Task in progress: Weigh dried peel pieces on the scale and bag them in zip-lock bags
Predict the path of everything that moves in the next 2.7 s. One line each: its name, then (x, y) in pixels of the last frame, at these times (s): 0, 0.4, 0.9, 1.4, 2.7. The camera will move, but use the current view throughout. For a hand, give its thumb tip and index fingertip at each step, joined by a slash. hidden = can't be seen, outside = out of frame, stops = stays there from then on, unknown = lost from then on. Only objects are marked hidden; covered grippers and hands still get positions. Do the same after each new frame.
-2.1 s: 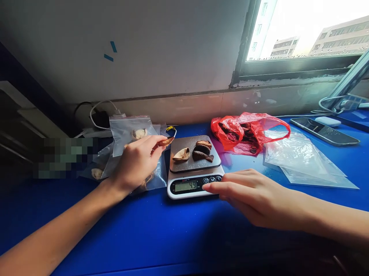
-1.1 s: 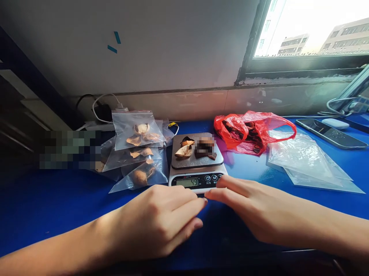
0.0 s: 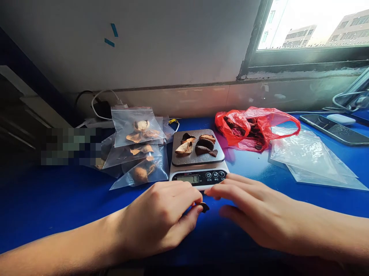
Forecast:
curled dark peel piece: (204, 207) (188, 179) (191, 185) (198, 197) (218, 205)
left hand: (199, 203)/(201, 211) (182, 178)/(186, 183) (185, 183)/(189, 188) (192, 193)/(195, 199) (205, 210)/(211, 215)
right hand: (227, 200)/(210, 202) (249, 177)/(244, 180) (243, 172)/(272, 191) (245, 203)/(223, 203) (214, 218)/(205, 200)

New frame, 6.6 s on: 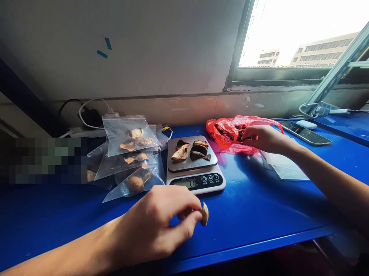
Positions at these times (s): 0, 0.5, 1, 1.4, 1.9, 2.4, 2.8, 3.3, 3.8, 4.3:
curled dark peel piece: (204, 214) (200, 200) (201, 207) (200, 200) (200, 194) (199, 190) (199, 190) (193, 174) (183, 126) (191, 136)
left hand: (196, 209)/(203, 221) (206, 192)/(203, 205) (209, 195)/(200, 206) (211, 190)/(205, 198) (209, 186)/(210, 187) (211, 181)/(207, 187) (211, 188)/(206, 187) (202, 175)/(196, 177) (184, 130)/(184, 128) (193, 139)/(190, 141)
right hand: (242, 141)/(246, 145) (212, 190)/(204, 199) (211, 199)/(200, 201) (215, 201)/(200, 201) (217, 198)/(201, 198) (210, 197)/(198, 198) (210, 198)/(192, 179) (217, 201)/(211, 170) (220, 197)/(206, 178) (221, 193)/(204, 176)

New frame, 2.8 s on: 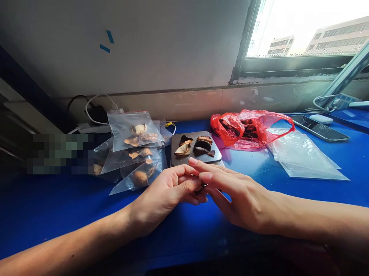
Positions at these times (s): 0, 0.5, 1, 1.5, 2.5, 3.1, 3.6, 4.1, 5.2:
clear zip-lock bag: hidden hidden hidden hidden hidden hidden (305, 154) (300, 152) (255, 195)
curled dark peel piece: (201, 186) (196, 170) (185, 121) (194, 132) (190, 137) stops
left hand: (213, 185)/(209, 183) (204, 171)/(198, 172) (187, 125)/(186, 123) (196, 135)/(193, 137) (183, 132)/(180, 135) (158, 146)/(158, 150) (159, 149)/(160, 152) (161, 152)/(163, 156) (178, 175)/(189, 169)
right hand: (213, 194)/(194, 175) (219, 197)/(214, 166) (223, 194)/(209, 175) (224, 190)/(206, 172) (225, 168)/(212, 154) unknown

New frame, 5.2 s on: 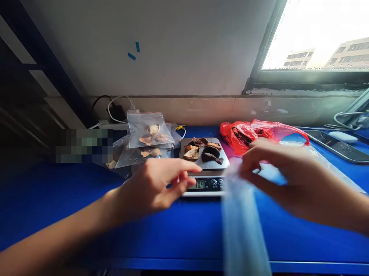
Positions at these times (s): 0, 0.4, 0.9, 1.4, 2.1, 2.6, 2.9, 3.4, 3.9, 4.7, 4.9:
clear zip-lock bag: (264, 210) (223, 240) (216, 244) (200, 236) (168, 228) (174, 238) (174, 236) (172, 239) (172, 240) (174, 235) (172, 235)
large dark peel piece: (210, 155) (210, 155) (210, 155) (210, 155) (210, 155) (210, 155) (209, 155) (208, 187) (205, 212) stops
small peel piece: (220, 161) (220, 161) (220, 161) (220, 161) (218, 162) (208, 187) (199, 218) (200, 221) (201, 225) (187, 252) (186, 249)
long orange-edged peel piece: (214, 146) (214, 146) (214, 146) (214, 146) (214, 146) (214, 146) (214, 146) (214, 146) (214, 146) (212, 147) (214, 154)
left hand: (188, 177)/(198, 173) (196, 191)/(203, 186) (189, 197)/(189, 209) (192, 193)/(164, 200) (178, 174)/(184, 184) (187, 183)/(194, 193) (184, 182)/(191, 195) (188, 184)/(193, 189) (187, 185)/(193, 191) (188, 182)/(192, 190) (187, 182)/(190, 191)

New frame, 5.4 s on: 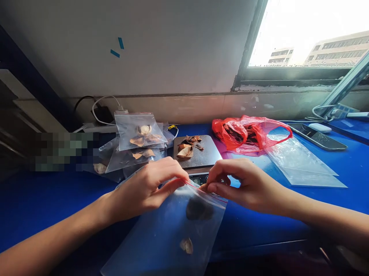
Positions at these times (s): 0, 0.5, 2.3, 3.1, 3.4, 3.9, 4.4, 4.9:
clear zip-lock bag: (170, 234) (170, 241) (172, 236) (171, 238) (169, 241) (168, 235) (170, 228) (166, 233)
large pale peel piece: (185, 153) (185, 153) (216, 178) (177, 225) (177, 223) (176, 223) (175, 220) (176, 218)
large dark peel piece: (198, 209) (197, 223) (196, 223) (182, 251) (182, 247) (181, 247) (187, 241) (184, 242)
small peel piece: (186, 245) (186, 255) (188, 248) hidden hidden hidden hidden hidden
long orange-edged peel piece: (205, 188) (201, 209) (197, 214) (191, 247) (190, 242) (191, 240) (188, 233) (191, 231)
narrow brown peel fragment: (199, 147) (199, 147) (199, 147) (198, 150) (196, 165) (191, 212) (186, 207) (186, 205)
left hand: (182, 182)/(187, 188) (186, 185)/(188, 193) (184, 186)/(188, 190) (178, 187)/(183, 196) (177, 185)/(183, 192) (177, 185)/(185, 191) (176, 184)/(182, 189) (176, 179)/(181, 186)
right hand: (209, 190)/(210, 193) (194, 169)/(193, 167) (218, 179)/(208, 165) (201, 165)/(198, 161) (214, 166)/(202, 171) (204, 196)/(195, 197) (180, 153)/(176, 142) (198, 145)/(190, 149)

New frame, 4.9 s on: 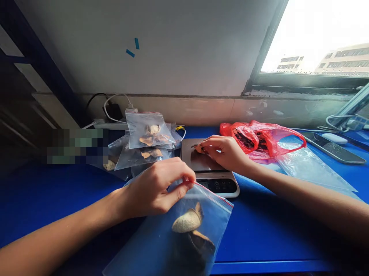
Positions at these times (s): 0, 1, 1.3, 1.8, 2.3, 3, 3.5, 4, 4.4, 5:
clear zip-lock bag: (176, 238) (172, 240) (172, 235) (167, 237) (172, 236) (171, 243) (171, 245) (171, 243) (172, 235) (160, 232)
brown and tan peel piece: (199, 148) (204, 177) (207, 166) (202, 196) (187, 218) (186, 227) (187, 226) (187, 227) (185, 221) (180, 213)
curled dark peel piece: hidden (199, 171) (204, 163) (204, 189) (204, 220) (204, 228) (206, 227) (206, 227) (204, 223) (202, 212)
large pale peel piece: (186, 222) (183, 229) (182, 225) (177, 228) (172, 240) (171, 248) (172, 247) (172, 248) (171, 243) (166, 237)
large dark peel piece: (195, 249) (191, 256) (190, 253) (187, 256) hidden hidden hidden hidden hidden hidden
long orange-edged peel piece: (203, 238) (199, 244) (198, 239) (194, 245) (185, 262) (186, 270) (186, 268) (187, 268) (185, 260) (181, 251)
narrow brown peel fragment: (198, 210) (197, 222) (195, 218) hidden hidden hidden hidden hidden hidden hidden
tiny peel crumbs: hidden (207, 152) (207, 152) (207, 152) (207, 152) (202, 154) (203, 167) (201, 167) (202, 192) hidden
left hand: (186, 181)/(192, 190) (185, 180)/(188, 184) (184, 177)/(186, 180) (182, 178)/(185, 180) (183, 179)/(186, 182) (188, 183)/(188, 190) (188, 184)/(188, 191) (188, 183)/(188, 190) (185, 182)/(186, 187) (179, 170)/(181, 174)
right hand: (207, 148)/(199, 151) (221, 178)/(204, 185) (229, 169)/(210, 176) (219, 192)/(209, 199) (218, 183)/(206, 187) (199, 172)/(196, 162) (208, 171)/(204, 176) (208, 168)/(200, 171) (204, 195)/(205, 197) (209, 205)/(202, 194)

